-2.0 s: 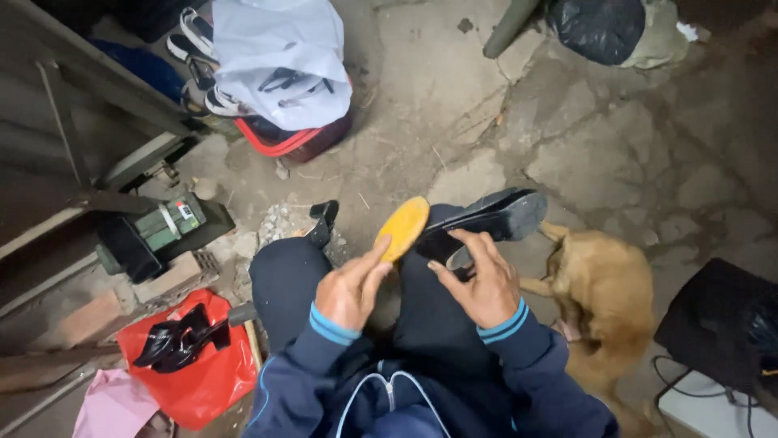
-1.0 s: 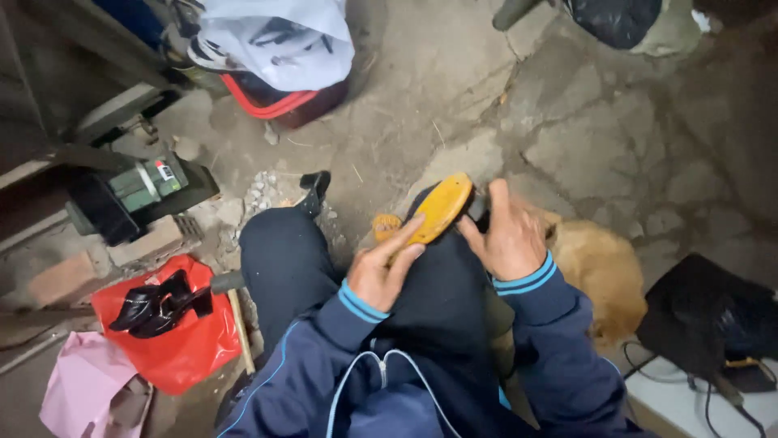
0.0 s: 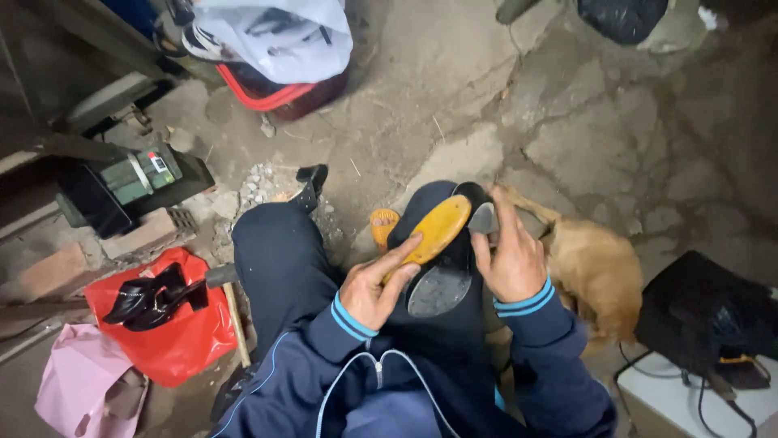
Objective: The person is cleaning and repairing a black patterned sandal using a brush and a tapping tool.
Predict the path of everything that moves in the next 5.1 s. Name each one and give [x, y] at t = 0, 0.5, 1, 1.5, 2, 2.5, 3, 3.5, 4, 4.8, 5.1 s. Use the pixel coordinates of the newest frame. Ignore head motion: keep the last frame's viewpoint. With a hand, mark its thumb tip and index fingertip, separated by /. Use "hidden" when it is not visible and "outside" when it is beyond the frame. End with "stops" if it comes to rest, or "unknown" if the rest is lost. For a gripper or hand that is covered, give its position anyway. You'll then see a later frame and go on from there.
yellow wooden shoe brush: [435, 231] [440, 227] [457, 221] [421, 239] [420, 219] [424, 250] [423, 236] [417, 222] [427, 229] [417, 206] [411, 224]
black patterned heeled sandal: [450, 258] [449, 264] [449, 256] [453, 249] [482, 232] [488, 242] [473, 248] [472, 253] [466, 261] [461, 267] [478, 280]
left hand: [411, 266]/[417, 235] [412, 256]/[418, 225] [433, 252]/[437, 228] [403, 272]/[409, 244] [408, 254]/[414, 225] [404, 282]/[411, 255] [407, 272]/[413, 243] [406, 261]/[406, 238] [428, 251]/[427, 212] [424, 230]/[418, 199] [414, 242]/[410, 205]
right hand: [481, 234]/[490, 194] [477, 233]/[490, 195] [484, 232]/[501, 194] [472, 216]/[508, 189] [497, 186]/[533, 158] [503, 199]/[533, 183] [480, 200]/[512, 173] [486, 221]/[506, 179] [500, 209]/[496, 185] [490, 228]/[485, 200] [477, 240]/[476, 207]

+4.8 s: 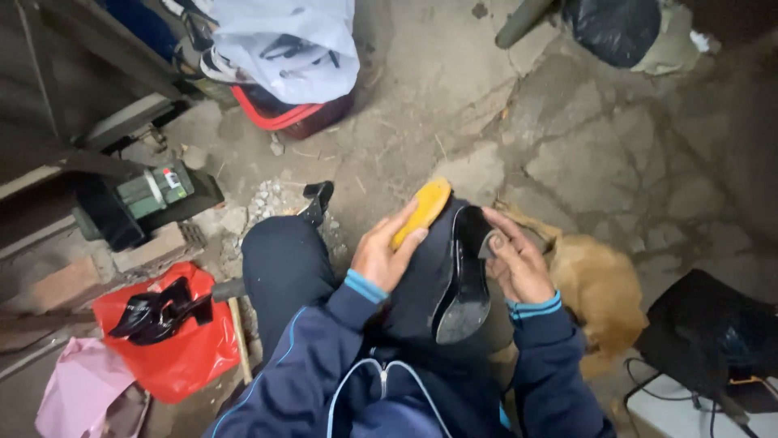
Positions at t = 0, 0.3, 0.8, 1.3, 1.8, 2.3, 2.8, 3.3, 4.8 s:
yellow wooden shoe brush: [421, 214] [415, 232] [412, 235] [398, 238] [406, 243] [408, 253] [403, 220] [408, 231] [388, 205]
black patterned heeled sandal: [464, 275] [482, 287] [477, 287] [463, 260] [459, 263] [458, 266] [504, 229] [492, 254] [468, 257]
left hand: [428, 238]/[422, 208] [419, 249]/[414, 214] [416, 259]/[417, 223] [405, 263]/[405, 231] [411, 270]/[412, 240] [411, 278]/[411, 246] [410, 253]/[402, 206] [405, 258]/[396, 218] [397, 236]/[388, 201]
right hand: [492, 236]/[487, 209] [480, 248]/[478, 216] [461, 264]/[476, 231] [441, 289]/[459, 236] [440, 292]/[457, 239] [437, 294]/[456, 236] [516, 279]/[582, 209] [494, 308]/[546, 264] [475, 303]/[514, 274]

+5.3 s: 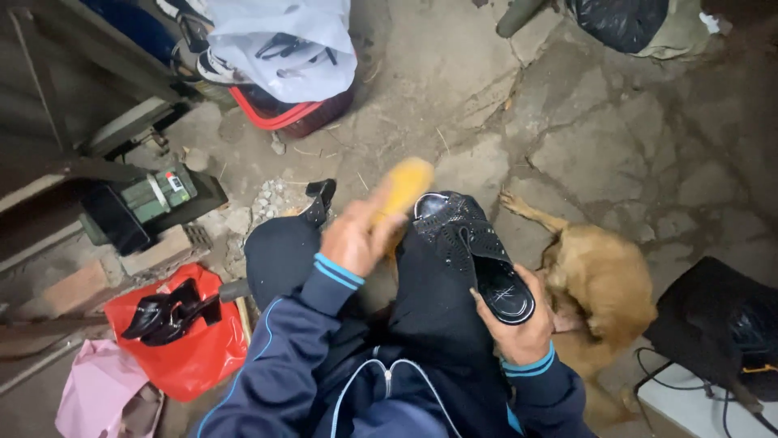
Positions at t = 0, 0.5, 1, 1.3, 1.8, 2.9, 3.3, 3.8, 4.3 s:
yellow wooden shoe brush: [400, 195] [412, 222] [442, 251] [431, 223] [493, 297] [437, 237] [448, 241] [398, 197] [385, 199]
black patterned heeled sandal: [472, 252] [456, 225] [435, 205] [445, 217] [438, 214] [461, 253] [463, 254] [451, 242] [449, 242]
left hand: [404, 227]/[397, 193] [421, 250]/[413, 216] [444, 291]/[444, 259] [439, 265]/[434, 230] [473, 316]/[469, 289] [424, 266]/[430, 228] [438, 265]/[442, 227] [399, 220]/[393, 183] [388, 222]/[382, 193]
right hand: [475, 294]/[512, 265] [458, 260]/[482, 236] [455, 257]/[473, 229] [461, 254]/[467, 232] [457, 263]/[471, 236] [496, 278]/[474, 260] [488, 279]/[478, 265] [480, 277]/[477, 268] [474, 280]/[477, 269]

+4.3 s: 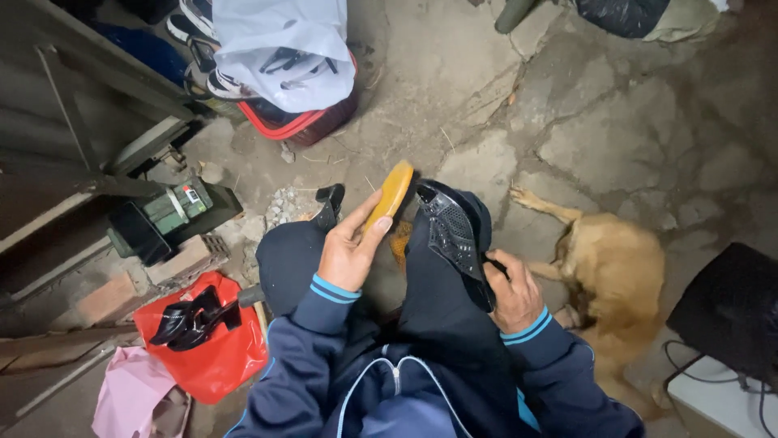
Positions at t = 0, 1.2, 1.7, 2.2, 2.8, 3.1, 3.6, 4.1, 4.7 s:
yellow wooden shoe brush: [388, 200] [413, 211] [414, 209] [421, 218] [438, 235] [434, 231] [385, 229] [420, 231] [407, 230]
black patterned heeled sandal: [455, 240] [512, 228] [512, 222] [481, 205] [451, 204] [429, 208] [447, 224] [474, 239] [463, 230]
left hand: [391, 221]/[384, 193] [417, 237]/[407, 200] [415, 233]/[402, 197] [419, 250]/[414, 215] [435, 269]/[429, 229] [432, 267]/[426, 227] [389, 262]/[380, 225] [414, 258]/[404, 221] [405, 259]/[394, 220]
right hand: [482, 276]/[483, 264] [561, 253]/[535, 259] [561, 241]/[529, 250] [517, 226]/[491, 236] [522, 235]/[461, 235] [506, 230]/[458, 236] [491, 257]/[457, 257] [508, 285]/[520, 242] [496, 275]/[495, 241]

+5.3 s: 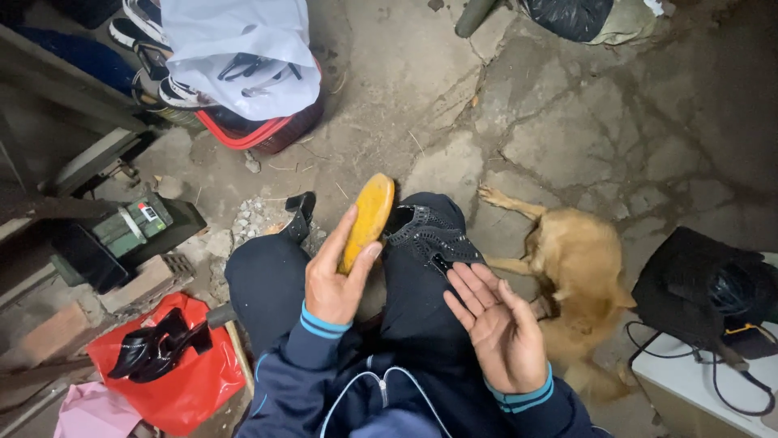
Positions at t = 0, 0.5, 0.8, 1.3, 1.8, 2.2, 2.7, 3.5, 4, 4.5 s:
yellow wooden shoe brush: [366, 223] [376, 189] [365, 207] [379, 237] [378, 225] [397, 242] [358, 220] [382, 221] [378, 280] [410, 289]
black patterned heeled sandal: [436, 242] [435, 235] [432, 214] [426, 235] [425, 252] [425, 243] [425, 251] [428, 290] [475, 238] [443, 243]
left hand: [375, 247]/[353, 209] [389, 215]/[363, 175] [377, 235]/[359, 201] [392, 272]/[383, 241] [395, 263]/[386, 237] [384, 259]/[370, 226] [379, 244]/[342, 196] [412, 270]/[387, 215] [374, 314]/[367, 261] [419, 317]/[405, 267]
right hand: [503, 285]/[470, 266] [471, 250]/[455, 261] [483, 223]/[461, 240] [472, 245]/[425, 237] [452, 265]/[409, 250] [474, 247]/[424, 229] [463, 266]/[419, 240] [472, 239]/[427, 216] [533, 206]/[482, 185] [493, 234]/[478, 213]

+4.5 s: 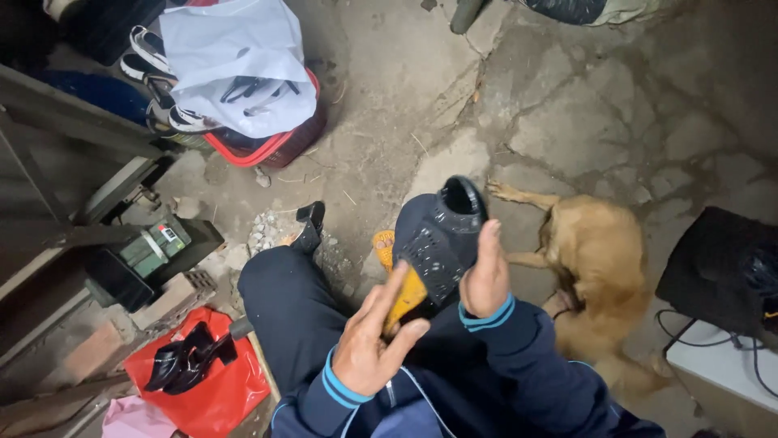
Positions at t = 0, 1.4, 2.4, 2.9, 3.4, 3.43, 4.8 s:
yellow wooden shoe brush: [407, 292] [378, 276] [388, 257] [384, 248] [375, 255] [374, 251] [389, 242]
black patterned heeled sandal: [441, 243] [392, 219] [397, 210] [408, 205] [397, 202] [395, 206] [403, 214]
left hand: [417, 320]/[401, 271] [372, 305]/[368, 270] [392, 267]/[385, 242] [379, 280]/[372, 245] [373, 294]/[367, 261] [373, 285]/[367, 252] [393, 259]/[388, 231]
right hand: [490, 232]/[475, 211] [427, 190]/[407, 181] [438, 181]/[400, 180] [454, 178]/[434, 154] [445, 176]/[414, 164] [439, 179]/[411, 164] [435, 185]/[408, 166]

